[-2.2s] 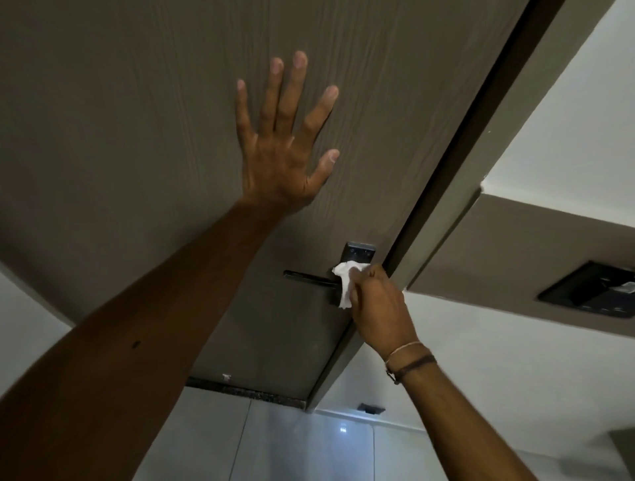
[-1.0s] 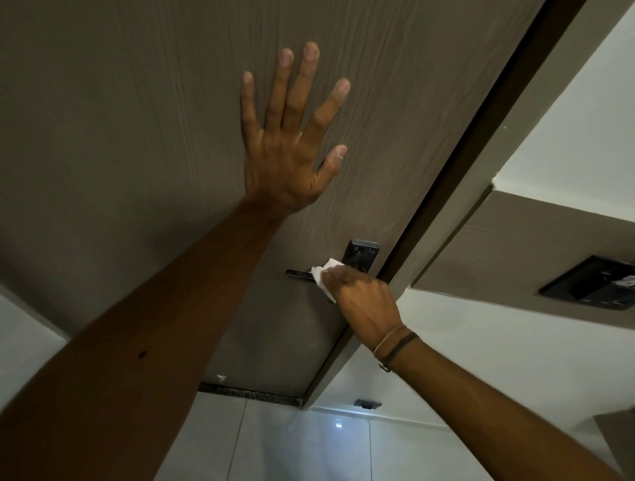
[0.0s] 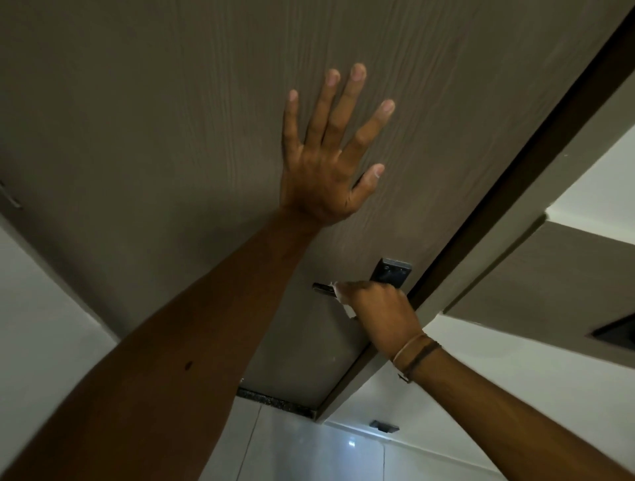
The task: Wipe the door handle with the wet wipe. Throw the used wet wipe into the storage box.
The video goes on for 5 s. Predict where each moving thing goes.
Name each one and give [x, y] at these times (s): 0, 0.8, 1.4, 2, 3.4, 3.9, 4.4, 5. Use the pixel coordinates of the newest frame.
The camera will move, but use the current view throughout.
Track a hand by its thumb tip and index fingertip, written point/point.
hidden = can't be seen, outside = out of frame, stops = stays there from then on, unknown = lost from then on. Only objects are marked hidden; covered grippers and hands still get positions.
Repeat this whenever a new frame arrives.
white wet wipe: [343, 300] [346, 292] [383, 299] [339, 291] [345, 366] outside outside outside
left hand: [375, 154]/[370, 95] [372, 156]/[369, 95] [370, 156]/[368, 96] [371, 156]/[368, 94] [378, 200]/[377, 164] outside outside outside
right hand: [352, 300]/[344, 288] [359, 311]/[354, 286] [385, 303]/[396, 297] [342, 312]/[340, 300] [354, 352]/[338, 363] outside outside outside

